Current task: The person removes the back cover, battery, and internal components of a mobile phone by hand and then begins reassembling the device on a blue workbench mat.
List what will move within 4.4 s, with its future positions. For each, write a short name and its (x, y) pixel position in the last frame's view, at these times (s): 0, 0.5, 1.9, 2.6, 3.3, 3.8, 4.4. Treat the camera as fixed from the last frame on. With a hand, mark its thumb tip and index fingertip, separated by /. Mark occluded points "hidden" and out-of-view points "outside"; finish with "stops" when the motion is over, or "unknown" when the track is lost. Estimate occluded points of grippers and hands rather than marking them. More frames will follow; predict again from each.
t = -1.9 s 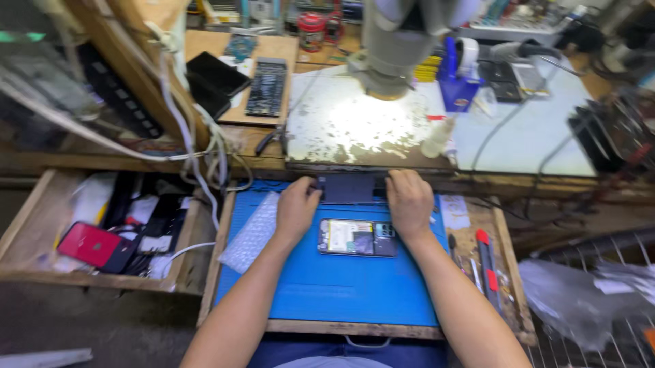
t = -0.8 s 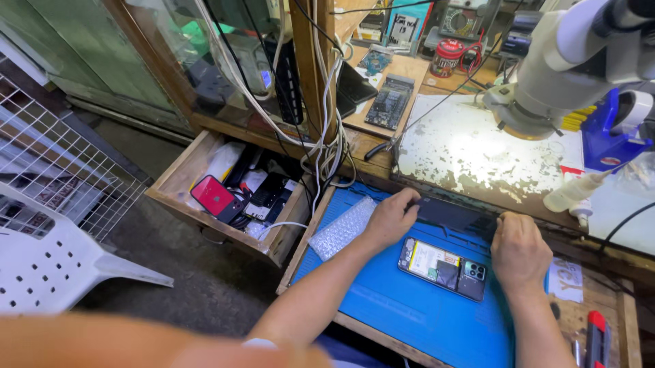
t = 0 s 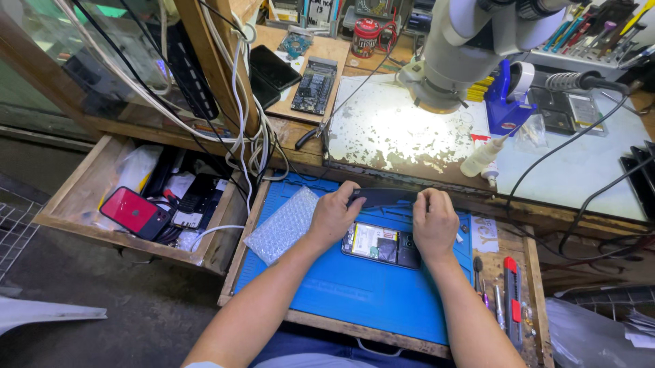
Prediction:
purple-gray phone back cover: (387, 196) (382, 196) (375, 189) (373, 187) (378, 188) (381, 187) (385, 185)
left hand: (365, 198)/(358, 190) (362, 197)/(357, 193) (354, 185)/(347, 179) (353, 184)/(347, 175) (355, 183)/(348, 174) (355, 184)/(350, 175) (360, 185)/(348, 170)
right hand: (422, 194)/(424, 195) (421, 195)/(421, 197) (396, 190)/(397, 178) (392, 180)/(395, 181) (402, 179)/(400, 174) (489, 174)/(489, 175) (569, 279)/(578, 282)

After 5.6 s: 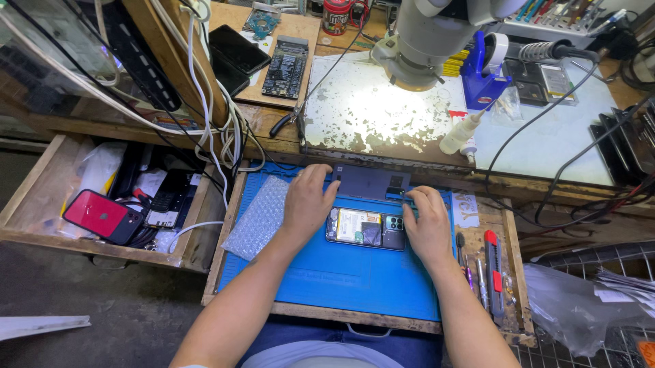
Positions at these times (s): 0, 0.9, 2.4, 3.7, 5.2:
bubble wrap pouch: (256, 218) (226, 227) (156, 189) (401, 262) (283, 52)
wooden drawer of phone parts: (115, 204) (115, 204) (142, 183) (211, 170) (211, 170)
left hand: (337, 183)/(328, 171) (265, 233)/(256, 210) (113, 183)/(125, 166) (396, 249)/(388, 226) (297, 56)/(272, 56)
right hand: (405, 207)/(409, 196) (467, 197)/(464, 190) (457, 197)/(451, 193) (417, 285)/(416, 258) (482, 259)/(487, 250)

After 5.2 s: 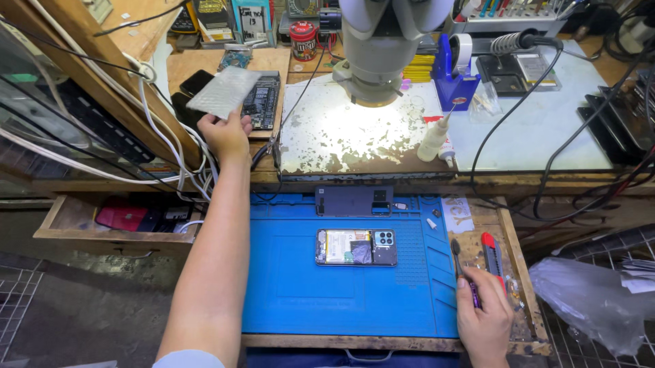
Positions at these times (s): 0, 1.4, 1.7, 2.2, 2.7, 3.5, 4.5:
left hand: (233, 95)/(211, 98) (334, 268)/(327, 232) (332, 268)/(323, 242) (332, 266)/(323, 242) (330, 260)/(324, 224) (324, 253)/(324, 229) (321, 256)/(319, 240)
right hand: (463, 282)/(468, 271) (474, 264)/(479, 255) (437, 251)/(441, 239) (380, 245)/(384, 223) (393, 242)/(392, 231) (392, 242)/(391, 231) (397, 246)/(393, 240)

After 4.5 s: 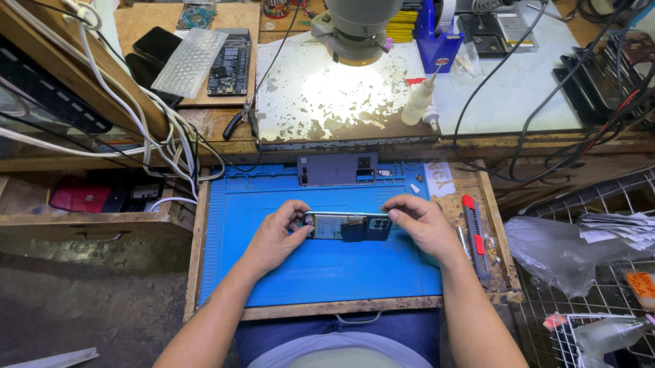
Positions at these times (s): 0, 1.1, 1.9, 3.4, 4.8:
opened smartphone: (348, 226) (346, 223) (352, 238) (344, 216) (329, 207)
small SIM card tray: (384, 173) (390, 167) (400, 214) stops
left hand: (311, 229)/(308, 212) (311, 227)/(309, 207) (306, 237)/(311, 228) (309, 224)/(308, 214) (339, 225)/(298, 177)
right hand: (390, 214)/(385, 208) (396, 169)/(399, 168) (375, 274)/(359, 229) (372, 220)/(373, 198) (342, 237)/(343, 223)

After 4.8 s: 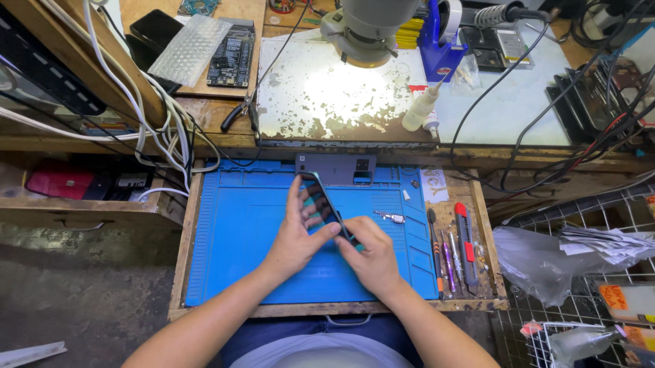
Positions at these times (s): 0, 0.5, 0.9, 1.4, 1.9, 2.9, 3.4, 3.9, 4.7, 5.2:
opened smartphone: (326, 208) (336, 208) (335, 211) (334, 216) (329, 220) (334, 215) (334, 218) (328, 228) (321, 205) (326, 209)
left hand: (336, 227)/(296, 175) (347, 232)/(325, 170) (346, 230)/(321, 172) (347, 236)/(325, 175) (346, 218)/(323, 182) (350, 235)/(323, 185) (347, 240)/(327, 190) (344, 253)/(343, 204) (332, 223)/(283, 170) (337, 233)/(295, 166)
right hand: (339, 240)/(340, 225) (352, 218)/(349, 189) (349, 222)/(347, 187) (346, 225)/(346, 189) (346, 229)/(350, 187) (364, 214)/(355, 200) (365, 217)/(352, 199) (362, 221)/(352, 206) (351, 250)/(351, 235) (356, 258)/(352, 241)

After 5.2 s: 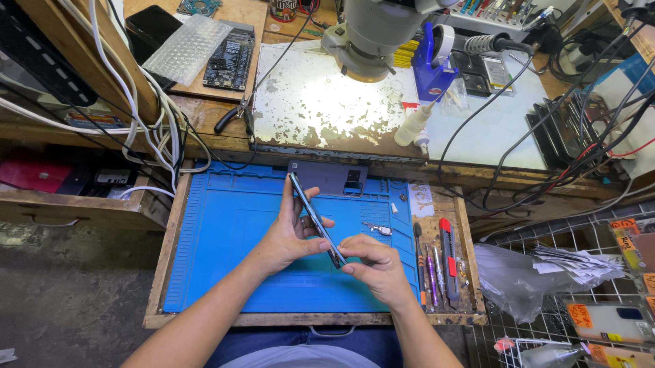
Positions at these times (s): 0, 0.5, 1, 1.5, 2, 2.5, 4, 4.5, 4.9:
opened smartphone: (316, 220) (314, 221) (314, 224) (311, 225) (313, 227) (317, 225) (311, 231) (306, 243) (305, 246)
black phone inner frame: hidden (324, 226) (327, 225) (327, 226) (322, 233) (332, 236) (392, 243) (390, 220) (390, 220)
left hand: (327, 244)/(286, 174) (325, 240)/(289, 174) (324, 244)/(293, 174) (318, 249)/(296, 174) (325, 244)/(300, 175) (335, 254)/(305, 176) (316, 238)/(319, 189) (312, 232)/(335, 222) (311, 230)/(331, 239)
right hand: (344, 271)/(341, 253) (345, 270)/(342, 254) (347, 270)/(343, 255) (344, 272)/(342, 258) (339, 280)/(332, 256) (338, 223)/(335, 190) (395, 200)/(389, 193) (337, 236)/(335, 226) (335, 240)/(328, 233)

